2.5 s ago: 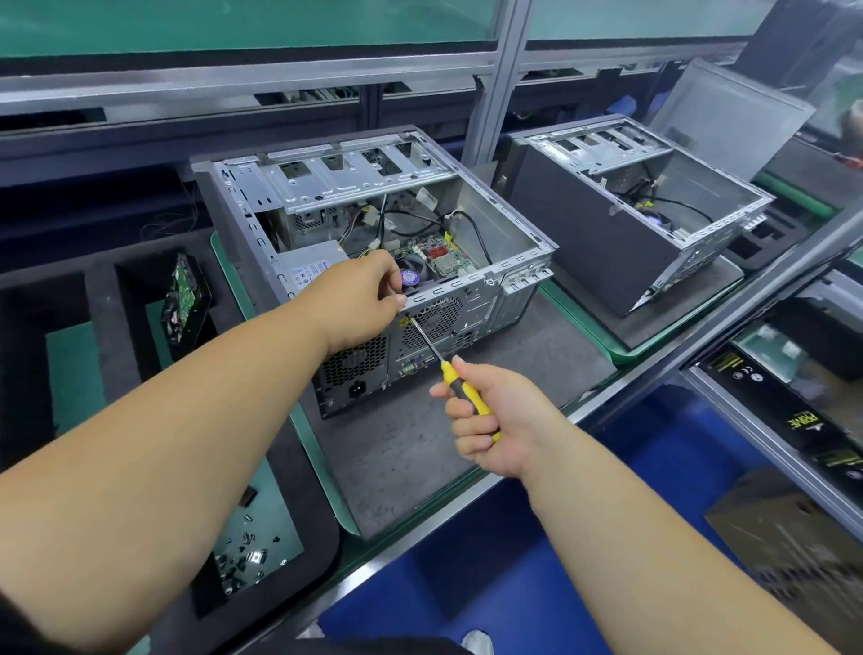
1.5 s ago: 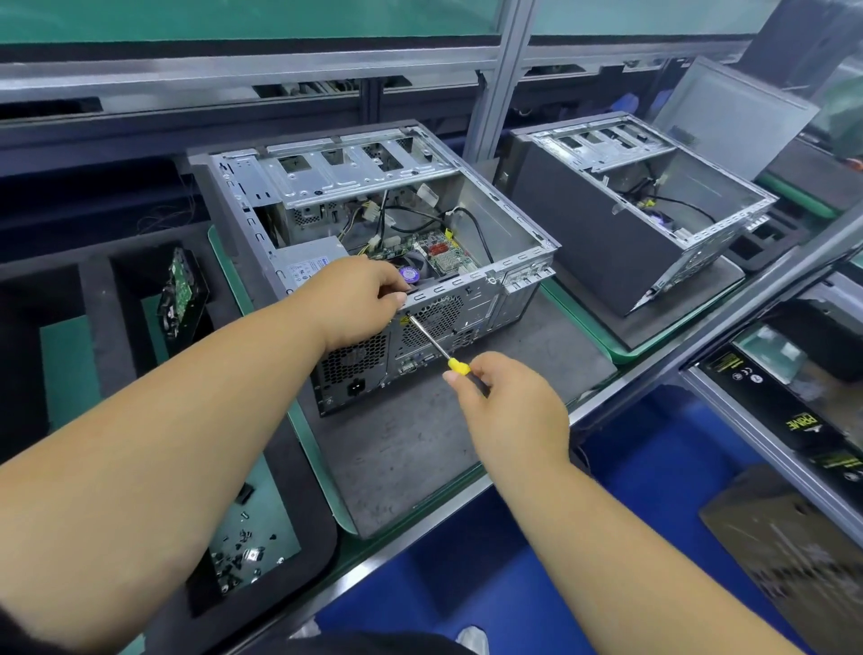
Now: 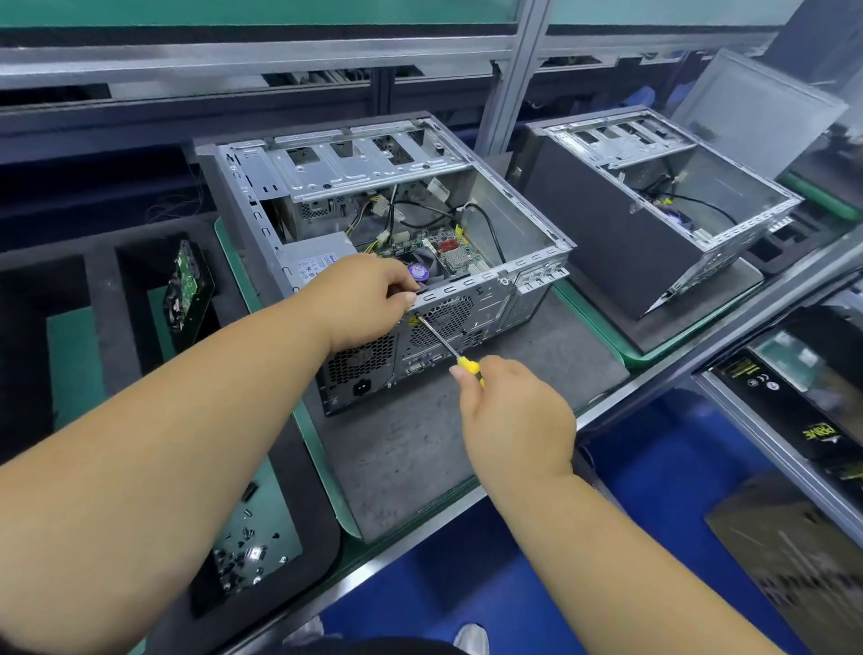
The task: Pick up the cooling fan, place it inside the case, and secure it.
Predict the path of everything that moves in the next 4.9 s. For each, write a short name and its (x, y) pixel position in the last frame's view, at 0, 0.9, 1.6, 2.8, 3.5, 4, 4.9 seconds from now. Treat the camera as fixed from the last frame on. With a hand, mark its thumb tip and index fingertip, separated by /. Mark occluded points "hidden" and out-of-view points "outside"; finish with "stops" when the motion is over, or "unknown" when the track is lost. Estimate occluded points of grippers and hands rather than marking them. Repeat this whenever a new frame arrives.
yellow and black screwdriver: (468, 365) (455, 368) (459, 367) (469, 365) (459, 378) (461, 377) (341, 438)
left hand: (409, 291)/(414, 291) (411, 289)/(416, 286) (412, 290)/(417, 288) (411, 290)/(417, 288) (411, 290)/(416, 288) (410, 291)/(417, 288) (219, 403)/(230, 394)
right hand: (462, 367)/(487, 396) (457, 363)/(464, 410) (462, 359)/(465, 406) (464, 370)/(486, 399) (465, 361)/(434, 397) (456, 365)/(451, 394) (354, 448)/(339, 451)

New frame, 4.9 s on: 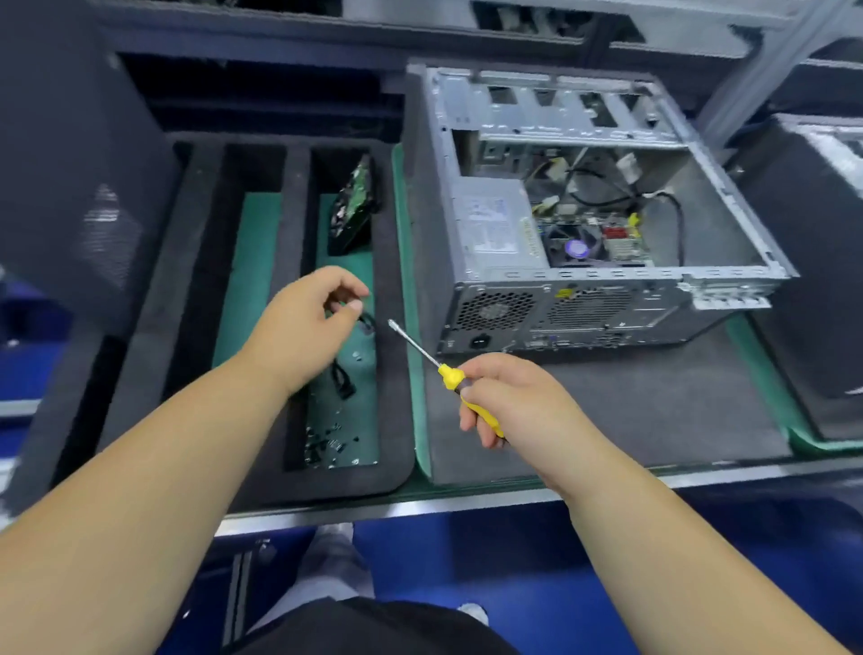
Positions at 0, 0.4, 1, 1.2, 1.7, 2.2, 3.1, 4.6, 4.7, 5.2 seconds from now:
yellow and black screwdriver: (453, 378) (363, 413) (328, 428) (330, 425) (365, 366) (456, 338) (757, 472) (568, 406) stops
left hand: (357, 305)/(370, 299) (286, 346)/(296, 340) (271, 357)/(283, 350) (270, 357)/(282, 351) (311, 363)/(324, 358) (374, 358)/(379, 358) (596, 435)/(594, 446) (605, 255)/(556, 280) stops
right hand: (463, 392)/(446, 389) (362, 411)/(362, 405) (321, 426)/(320, 413) (323, 424)/(323, 413) (365, 363)/(369, 357) (461, 333)/(465, 328) (769, 465)/(770, 467) (577, 413)/(562, 428) stops

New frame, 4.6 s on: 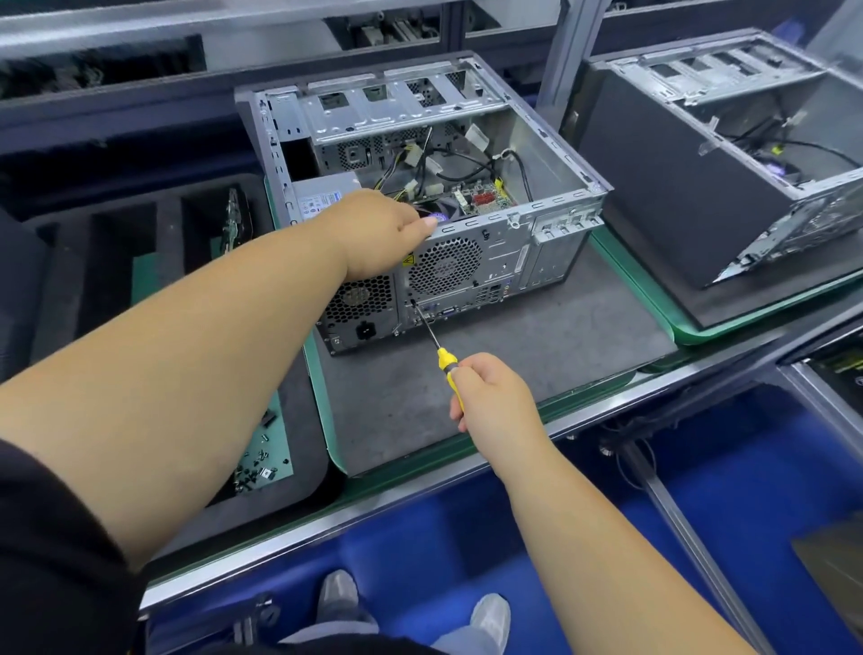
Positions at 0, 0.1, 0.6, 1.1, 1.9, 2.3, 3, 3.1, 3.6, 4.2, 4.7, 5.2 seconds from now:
left hand: (433, 215)/(398, 250) (433, 214)/(397, 252) (436, 211)/(396, 248) (431, 206)/(395, 240) (429, 194)/(396, 232) (430, 194)/(400, 237) (432, 200)/(399, 239) stops
right hand: (456, 366)/(450, 384) (456, 368)/(450, 384) (456, 368)/(447, 385) (445, 360)/(427, 384) (432, 356)/(449, 383) (429, 349)/(443, 383) (445, 359)/(453, 388) (447, 354)/(435, 388) (443, 357)/(449, 393) (445, 356)/(461, 383) (433, 367)/(448, 396) (434, 350)/(425, 377)

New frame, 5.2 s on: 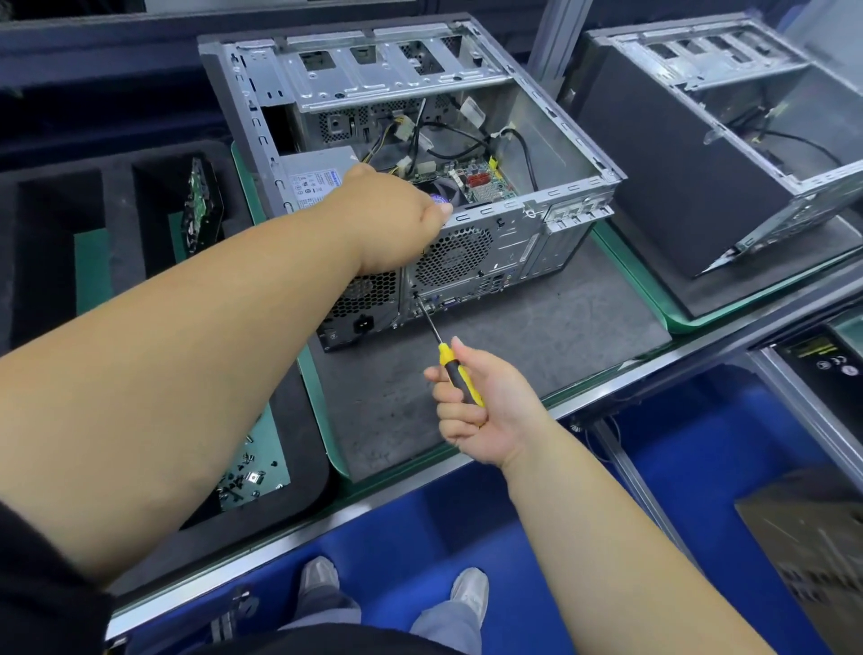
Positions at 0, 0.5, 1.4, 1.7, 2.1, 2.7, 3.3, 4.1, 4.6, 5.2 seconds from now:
left hand: (442, 187)/(405, 228) (444, 188)/(406, 229) (442, 188)/(409, 229) (445, 189)/(404, 233) (446, 189)/(410, 231) (446, 188)/(407, 230) (445, 190)/(404, 231) (460, 203)/(428, 229) (468, 227)/(434, 213) (462, 243)/(453, 195)
right hand: (443, 347)/(435, 376) (447, 348)/(442, 382) (437, 352)/(444, 384) (450, 354)/(453, 390) (434, 354)/(449, 384) (428, 350)/(433, 381) (440, 345)/(421, 377) (435, 360)/(445, 375) (444, 346)/(428, 378) (450, 346)/(428, 369)

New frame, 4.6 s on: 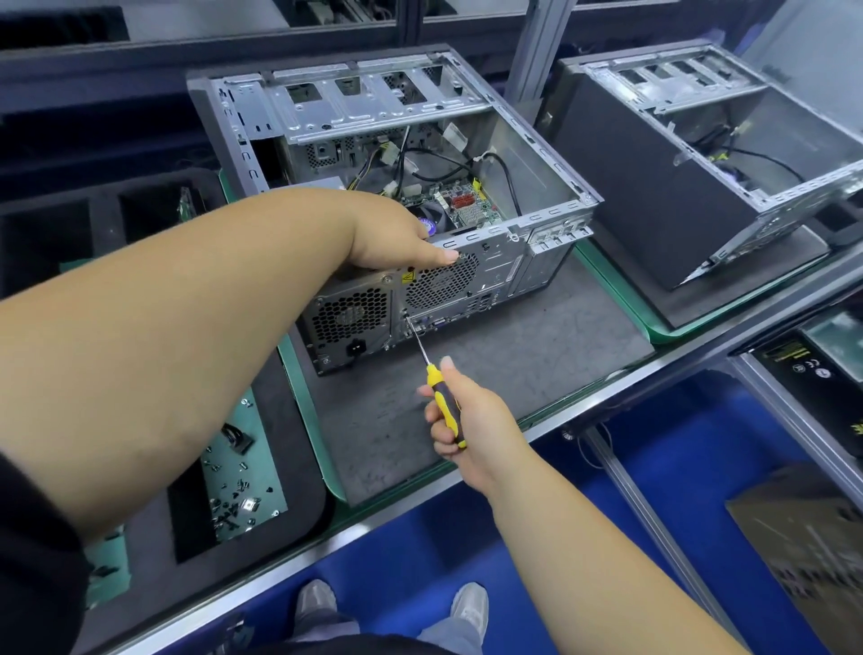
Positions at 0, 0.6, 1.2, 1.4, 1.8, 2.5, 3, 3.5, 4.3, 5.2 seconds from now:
yellow and black screwdriver: (436, 380) (443, 376) (459, 374) (511, 364) (513, 352) (501, 349) (499, 346) (496, 354) stops
left hand: (455, 252)/(422, 238) (449, 268)/(439, 220) (484, 277)/(454, 226) (508, 265)/(440, 230) (499, 257)/(471, 252) (483, 256)/(479, 265) (481, 259)/(473, 258) (483, 261)/(464, 257) (486, 270)/(469, 263) (479, 260)/(468, 264)
right hand: (436, 367)/(422, 400) (442, 366)/(421, 390) (453, 363)/(442, 393) (506, 359)/(497, 385) (511, 349)/(508, 378) (506, 340)/(491, 364) (499, 344)/(490, 366) (492, 348)/(481, 366) (485, 344)/(469, 371) (482, 344)/(495, 374)

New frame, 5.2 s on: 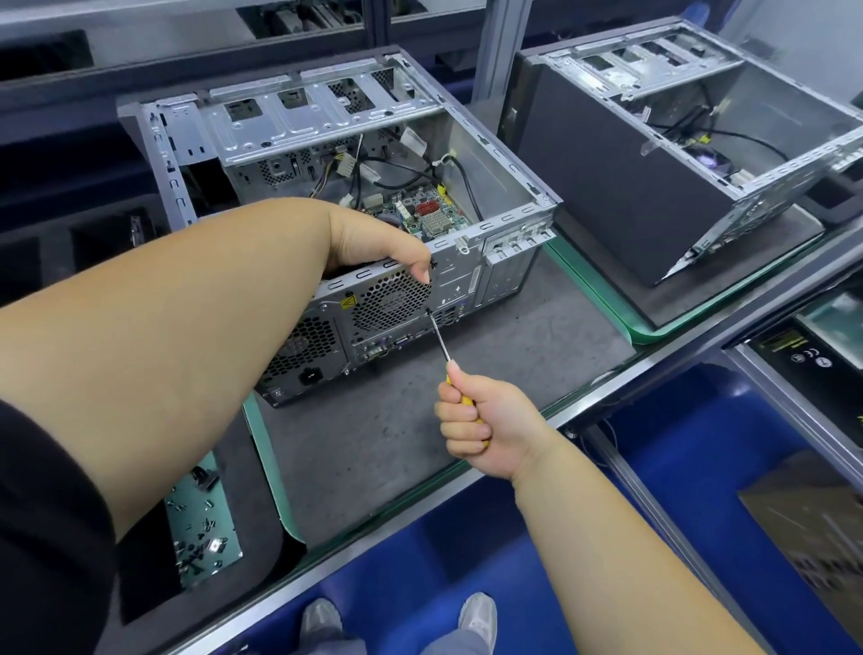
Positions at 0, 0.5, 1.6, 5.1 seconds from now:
yellow and black screwdriver: (454, 375) (462, 355) (468, 375) (468, 373)
right hand: (441, 365)/(454, 397) (461, 364)/(468, 376) (467, 365)/(452, 396) (469, 355)/(461, 393)

